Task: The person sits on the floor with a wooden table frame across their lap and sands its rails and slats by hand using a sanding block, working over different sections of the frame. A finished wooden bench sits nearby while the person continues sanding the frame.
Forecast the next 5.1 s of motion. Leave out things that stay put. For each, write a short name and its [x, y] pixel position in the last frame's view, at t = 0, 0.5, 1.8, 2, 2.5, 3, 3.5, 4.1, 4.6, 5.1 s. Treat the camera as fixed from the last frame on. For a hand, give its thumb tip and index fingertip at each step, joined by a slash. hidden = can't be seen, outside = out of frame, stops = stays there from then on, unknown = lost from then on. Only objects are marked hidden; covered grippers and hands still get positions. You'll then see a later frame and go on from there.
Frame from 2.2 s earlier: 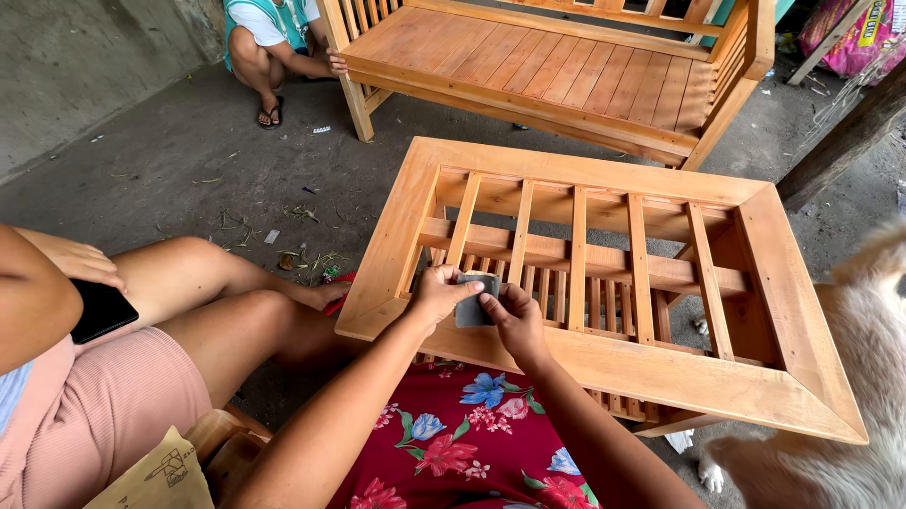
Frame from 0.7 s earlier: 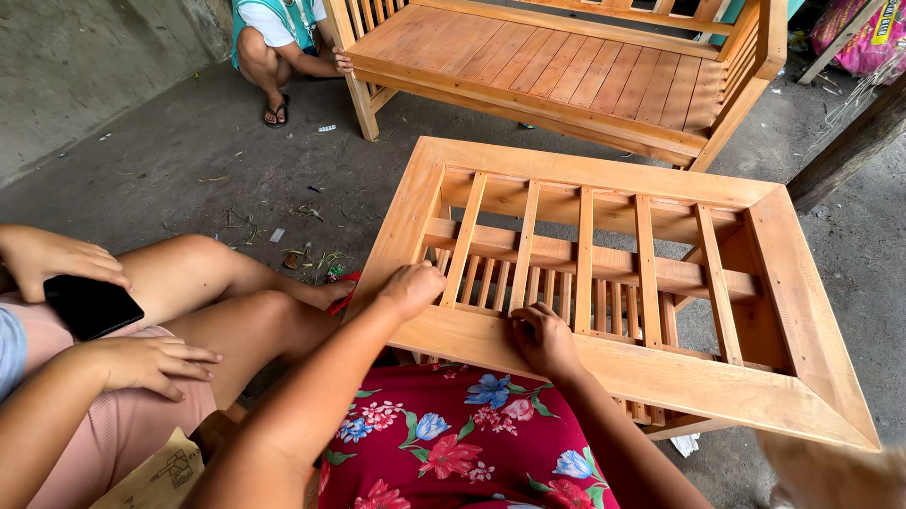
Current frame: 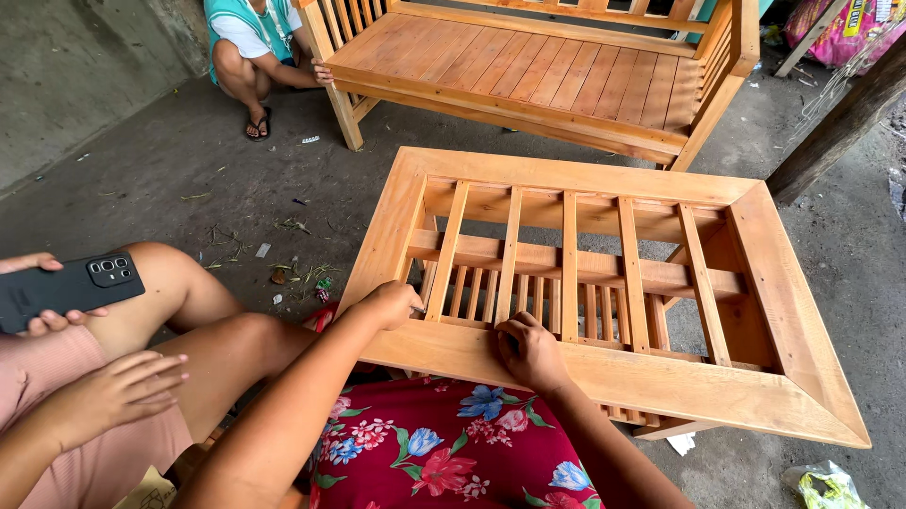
small dark gray sandpaper piece: [419, 311] [418, 311] [414, 298] [423, 302] [418, 310] [414, 304] [421, 312] [468, 289] [474, 289] [459, 314]
left hand: [405, 308]/[425, 306] [400, 315]/[422, 305] [395, 300]/[411, 298] [416, 294]/[421, 294] [402, 312]/[413, 311] [402, 307]/[410, 307] [396, 313]/[416, 309] [472, 282]/[469, 273] [462, 300]/[459, 279] [432, 315]/[433, 315]
right hand: [503, 334]/[499, 330] [501, 337]/[497, 331] [498, 334]/[495, 329] [500, 333]/[497, 330] [500, 333]/[495, 329] [497, 338]/[493, 333] [501, 338]/[497, 331] [482, 292]/[480, 268] [481, 293]/[485, 291] [465, 316]/[452, 311]

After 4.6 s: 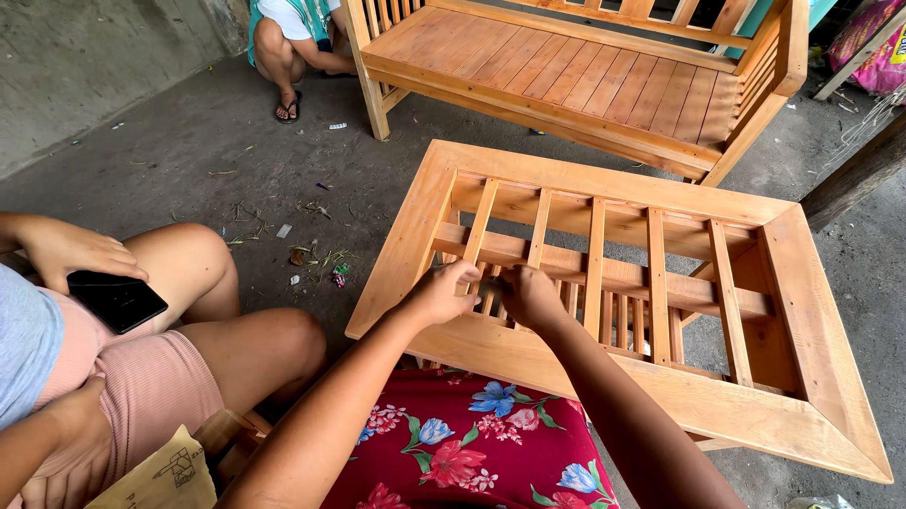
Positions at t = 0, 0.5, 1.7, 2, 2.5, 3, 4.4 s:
small dark gray sandpaper piece: [491, 287] [473, 311] [478, 310] [491, 289] [483, 311] [501, 313] [484, 312]
left hand: [478, 297]/[477, 276] [447, 309]/[447, 309] stops
right hand: [498, 292]/[501, 290] [479, 314]/[465, 307] [482, 312]/[474, 308] [494, 296]/[485, 292] [494, 311]/[484, 305] [500, 316]/[496, 317] [486, 317]/[482, 312]

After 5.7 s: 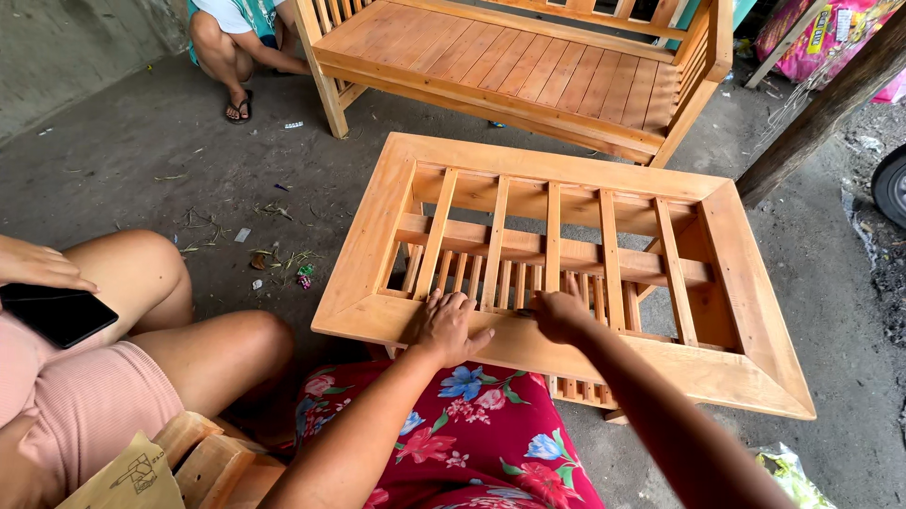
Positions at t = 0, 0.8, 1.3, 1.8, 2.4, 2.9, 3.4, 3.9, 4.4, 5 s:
small dark gray sandpaper piece: [525, 312] [510, 308] [578, 308] [550, 315] [559, 309] [561, 314] [614, 329] [640, 336] [615, 332] [697, 345]
left hand: [491, 332]/[469, 306] [485, 331]/[465, 305] [515, 361]/[504, 299] [531, 379]/[518, 308] [530, 380]/[517, 312] [529, 382]/[514, 308] [529, 384]/[514, 307] [526, 384]/[514, 306] [520, 382]/[508, 307] [516, 381]/[506, 309]
right hand: [528, 313]/[524, 313] [521, 312]/[518, 316] [580, 309]/[567, 305] [574, 314]/[569, 321] [575, 317]/[570, 300] [575, 322]/[567, 312] [634, 328]/[625, 323] [655, 341]/[636, 339] [635, 332]/[618, 324] [711, 348]/[694, 341]

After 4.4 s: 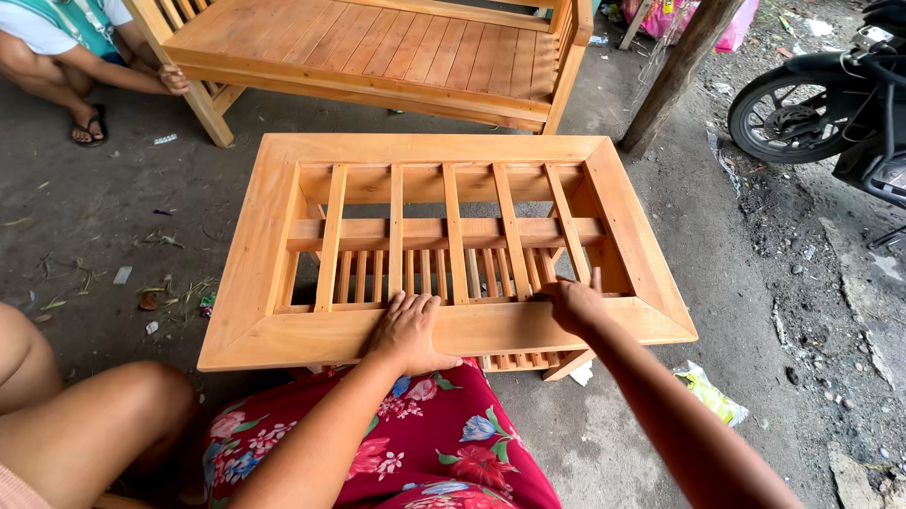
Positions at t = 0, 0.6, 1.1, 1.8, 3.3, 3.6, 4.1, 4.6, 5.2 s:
small dark gray sandpaper piece: [539, 296] [611, 292] [605, 285] [361, 275] [315, 303] [327, 306] [320, 300] [318, 295] [324, 307]
left hand: [457, 366]/[433, 294] [453, 366]/[431, 297] [459, 364]/[432, 294] [352, 278]/[354, 260] [293, 295]/[292, 277] stops
right hand: [557, 292]/[541, 288] [622, 292]/[608, 288] [608, 287]/[597, 283] [373, 290]/[373, 254] [311, 301]/[317, 297] [347, 311]/[337, 304] [322, 309]/[324, 298] [312, 302]/[322, 294] [349, 305]/[339, 298]

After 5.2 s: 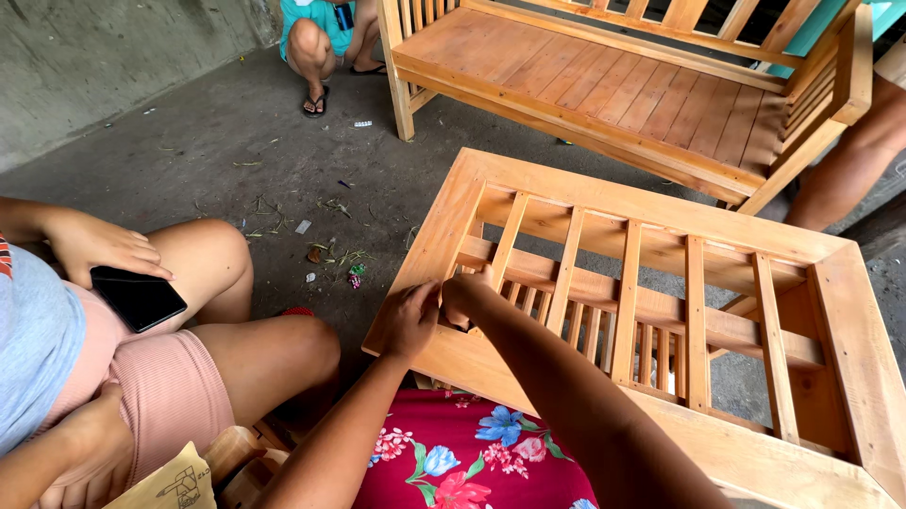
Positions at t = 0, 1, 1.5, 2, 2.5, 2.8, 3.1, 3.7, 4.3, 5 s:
small dark gray sandpaper piece: [446, 314] [454, 313] [457, 311] [456, 314] [457, 299] [466, 304] [452, 310] [451, 315] [451, 315] [450, 308]
right hand: [470, 322]/[461, 310] [469, 325]/[465, 321] [466, 332]/[466, 323] [462, 335]/[456, 322] [456, 303]/[460, 297] [464, 312]/[464, 299] [447, 325]/[443, 307] [456, 325]/[455, 320] [467, 333]/[454, 324] [452, 336]/[443, 319]

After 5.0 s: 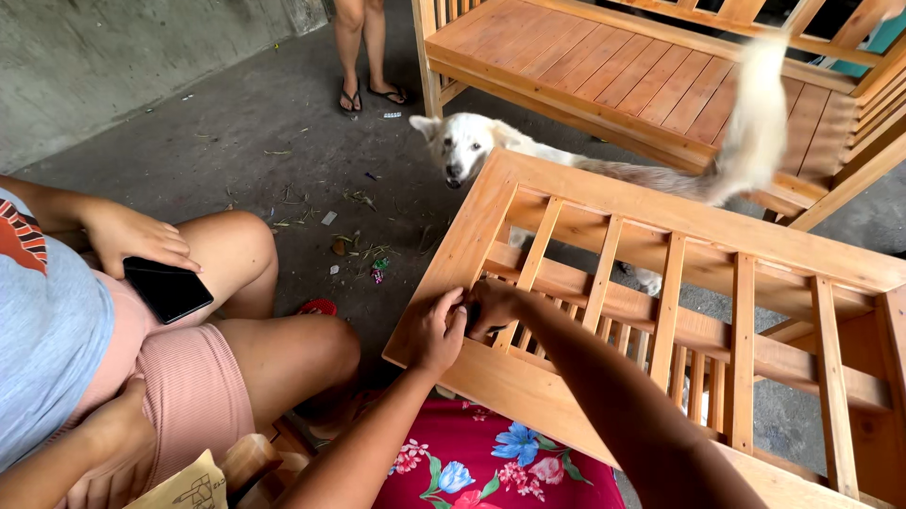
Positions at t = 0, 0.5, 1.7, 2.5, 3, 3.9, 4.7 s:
left hand: [462, 309]/[460, 289] [462, 309]/[459, 291] [460, 306]/[458, 288] [463, 300]/[461, 283] [463, 299]/[461, 281] [470, 307]/[471, 285] [493, 339]/[485, 330]
right hand: [473, 340]/[464, 322] [485, 343]/[463, 325] [488, 326]/[483, 303] [481, 330]/[478, 328] [470, 330]/[472, 335] [508, 321]/[483, 313] [560, 333]/[539, 321]

